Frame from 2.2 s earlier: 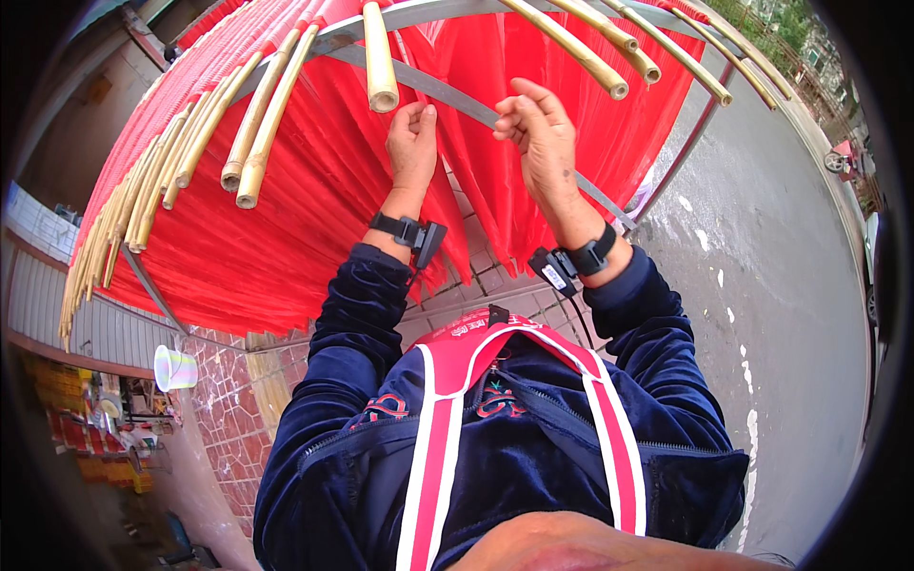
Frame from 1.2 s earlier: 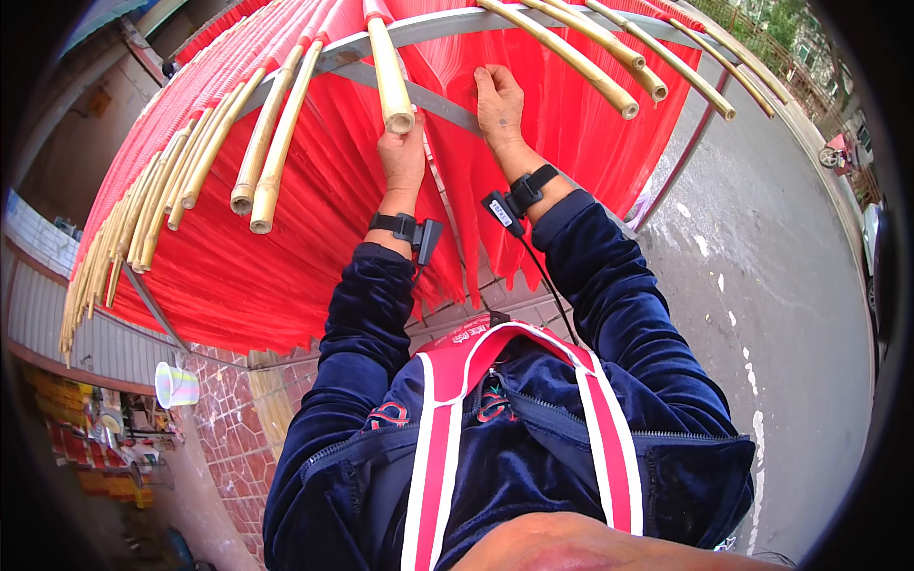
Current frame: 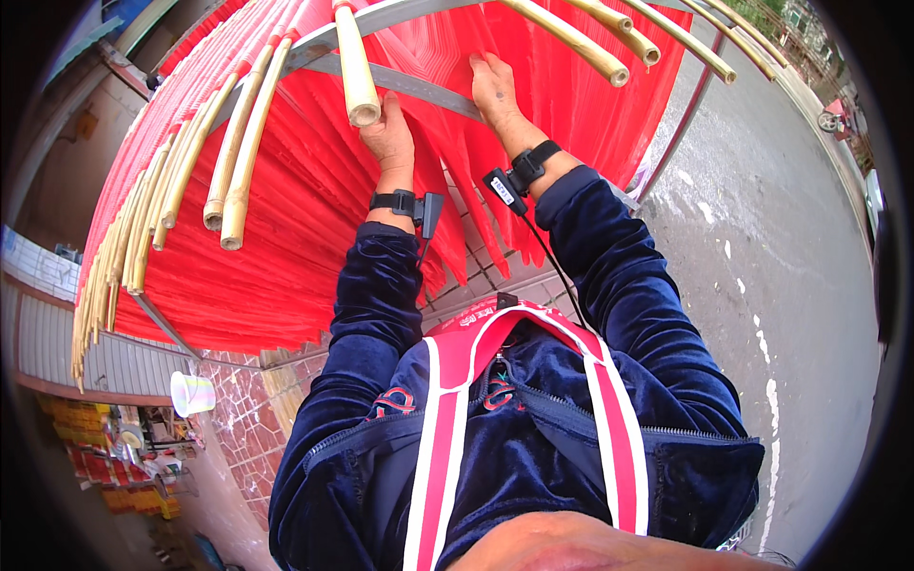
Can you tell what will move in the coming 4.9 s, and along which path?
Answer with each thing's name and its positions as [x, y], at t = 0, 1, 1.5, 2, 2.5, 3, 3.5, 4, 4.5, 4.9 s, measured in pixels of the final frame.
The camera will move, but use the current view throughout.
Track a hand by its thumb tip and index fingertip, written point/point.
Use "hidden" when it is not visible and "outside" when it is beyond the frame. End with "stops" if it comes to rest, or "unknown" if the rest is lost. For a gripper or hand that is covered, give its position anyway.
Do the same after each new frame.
hanging red fabric sheet with pale strands: [443, 126] [444, 156] [440, 142] [440, 149] [435, 146] [450, 144] [443, 151] [442, 137] [436, 124] [435, 130]
left hand: [390, 95]/[392, 102] [415, 109]/[412, 112] [425, 120]/[425, 124] [406, 133]/[407, 132] [408, 137]/[410, 141] [423, 147]/[422, 164] [398, 165]/[397, 178] [422, 119]/[404, 113] [399, 91]/[393, 110] [373, 102]/[376, 105]
right hand: [470, 54]/[470, 54] [482, 154]/[479, 148] [445, 114]/[444, 103] [471, 109]/[467, 102] [453, 123]/[450, 119] [471, 141]/[471, 141] [483, 146]/[479, 149] [484, 92]/[485, 85] [445, 62]/[451, 64] [492, 53]/[488, 58]

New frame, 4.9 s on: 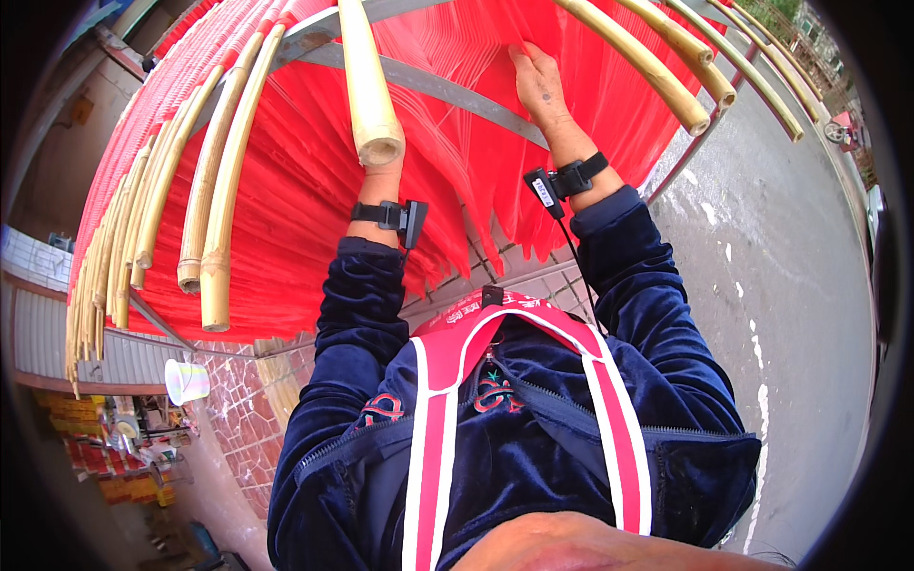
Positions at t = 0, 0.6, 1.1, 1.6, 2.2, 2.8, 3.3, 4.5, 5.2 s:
hanging red fabric sheet with pale strands: [447, 128] [447, 124] [443, 124] [447, 126] [447, 127] [448, 133] [456, 145] [517, 184] hidden
left hand: [379, 95]/[381, 97] [374, 99]/[353, 89] [389, 92]/[386, 96] [405, 111]/[399, 114] [363, 122]/[368, 131] [355, 126]/[354, 132] [393, 128]/[392, 146] [572, 218]/[569, 211] [697, 135]/[681, 127]
right hand: [514, 47]/[508, 52] [523, 50]/[518, 45] [464, 79]/[479, 60] [473, 73]/[468, 80] [543, 73]/[532, 73] [552, 87]/[542, 85] [544, 117]/[539, 105] [722, 299]/[715, 295] [718, 243]/[711, 243]

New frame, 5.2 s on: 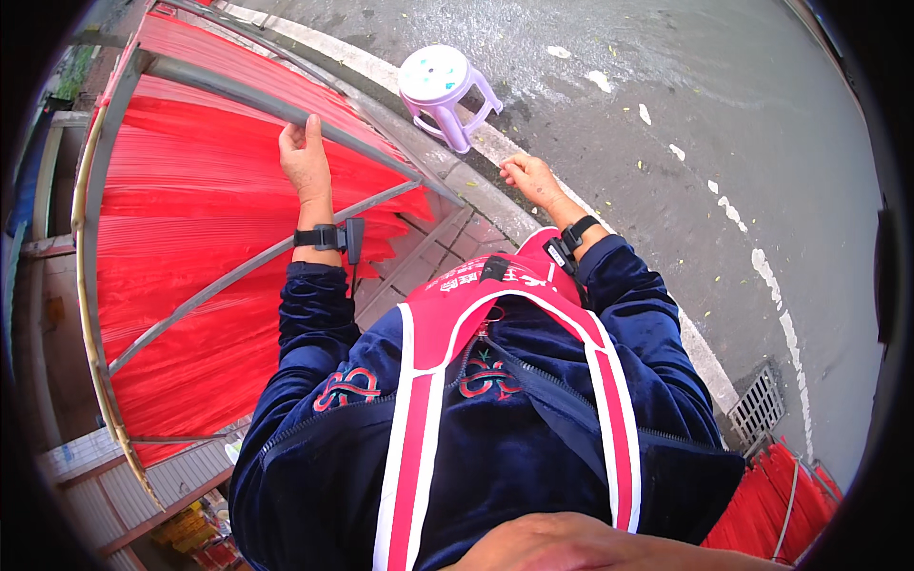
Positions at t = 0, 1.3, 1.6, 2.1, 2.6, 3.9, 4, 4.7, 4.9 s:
lilac plastic stool with white seat: [441, 89] [440, 79] [443, 72] [466, 71] [489, 113] [435, 338] [431, 344] [363, 386] [359, 387]
left hand: [312, 118]/[301, 120] [275, 140]/[299, 150] [284, 112]/[307, 122] [290, 116]/[307, 123] [292, 118]/[299, 127] [471, 417]/[475, 410] [463, 415]/[466, 408] [388, 460]/[392, 455] [371, 465]/[375, 461]
right hand: [507, 166]/[501, 168] [441, 82]/[438, 78] [441, 77]/[436, 68] [461, 79]/[447, 67] [488, 124]/[464, 116] [430, 340]/[404, 326] [424, 345]/[399, 332] [358, 402]/[344, 381] [357, 405]/[345, 384]

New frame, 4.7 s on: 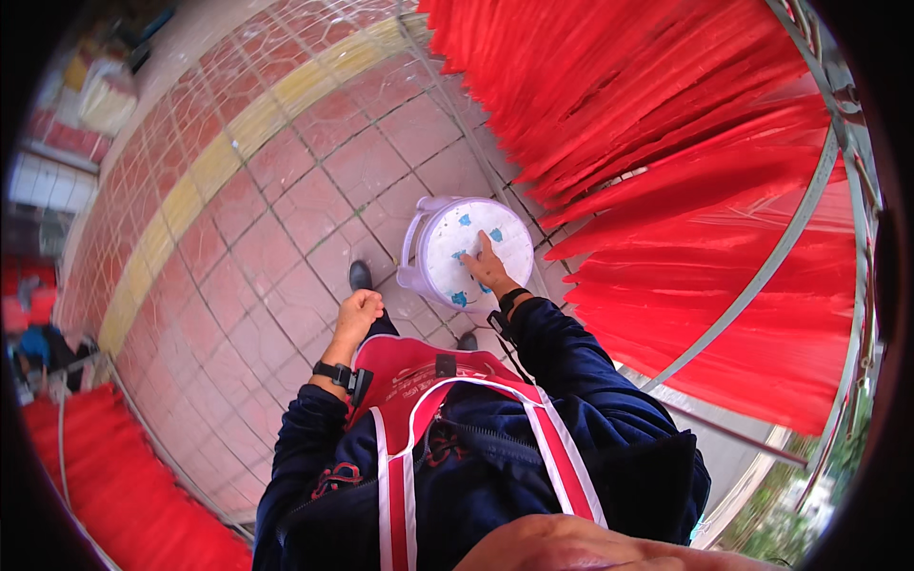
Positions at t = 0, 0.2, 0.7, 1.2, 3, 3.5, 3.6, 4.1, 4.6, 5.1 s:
hanging red fabric sheet with pale strands: [700, 193] [700, 193] [700, 193] [700, 193] [700, 193] [700, 193] [700, 193] [700, 193] [726, 199] [709, 205]
lilac plastic stool with white seat: [468, 253] [460, 236] [447, 233] [470, 233] [470, 233] [470, 233] [470, 233] hidden hidden hidden
left hand: [375, 294]/[379, 297] [354, 247]/[358, 252] [382, 239]/[383, 245] [446, 192]/[445, 195] [448, 219]/[455, 208] [446, 210]/[447, 203] [446, 209]/[446, 202] [543, 199]/[543, 199] [717, 221]/[715, 189] [703, 168]/[693, 159]
right hand: [461, 256]/[483, 230] [447, 240]/[472, 220] [428, 239]/[449, 218] [508, 247]/[513, 237] unknown

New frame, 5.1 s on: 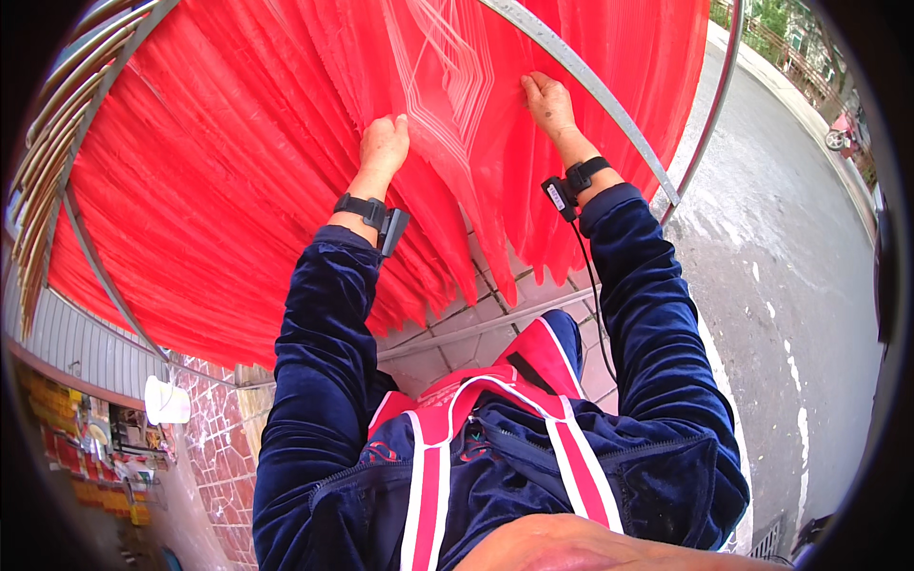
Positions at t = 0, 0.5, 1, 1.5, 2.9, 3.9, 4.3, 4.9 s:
hanging red fabric sheet with pale strands: [457, 107] [453, 132] [457, 147] [472, 151] [455, 117] [454, 121] [451, 133] [448, 156]
left hand: [404, 115]/[396, 127] [404, 122]/[397, 131] [445, 174]/[436, 182] [421, 187]/[419, 200] [452, 143]/[434, 143] [328, 106]/[327, 112] [330, 112]/[327, 116] [387, 110]/[387, 121]
right hand: [523, 80]/[522, 83] [501, 98]/[508, 95] [467, 162]/[472, 161] [521, 151]/[521, 154] [470, 77]/[474, 71] [555, 78]/[556, 80] [547, 84]/[544, 86] [482, 140]/[497, 137]

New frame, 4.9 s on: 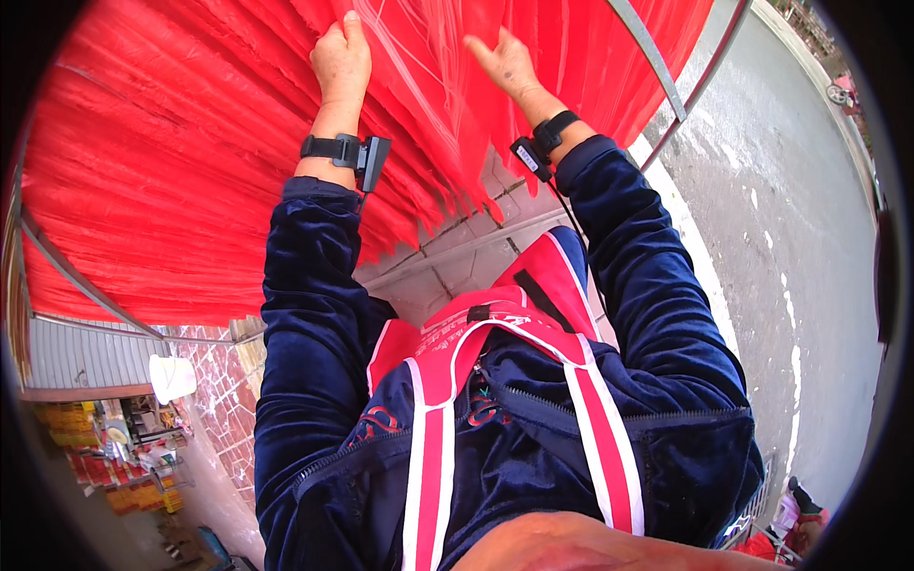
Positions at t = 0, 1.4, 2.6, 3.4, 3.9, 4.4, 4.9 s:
hanging red fabric sheet with pale strands: [428, 64] [455, 114] [465, 133] [446, 115] [458, 99] stops
left hand: [355, 14]/[355, 28] [464, 151]/[461, 168] [394, 184]/[401, 194] [423, 181]/[428, 191] [423, 112]/[420, 126] [368, 136]/[371, 141] [351, 150]/[357, 157]
right hand: [470, 42]/[487, 38] [480, 154]/[479, 153] [553, 143]/[550, 140] [491, 149]/[507, 141] [500, 91]/[493, 86] [561, 80]/[554, 77] [577, 95]/[574, 90]

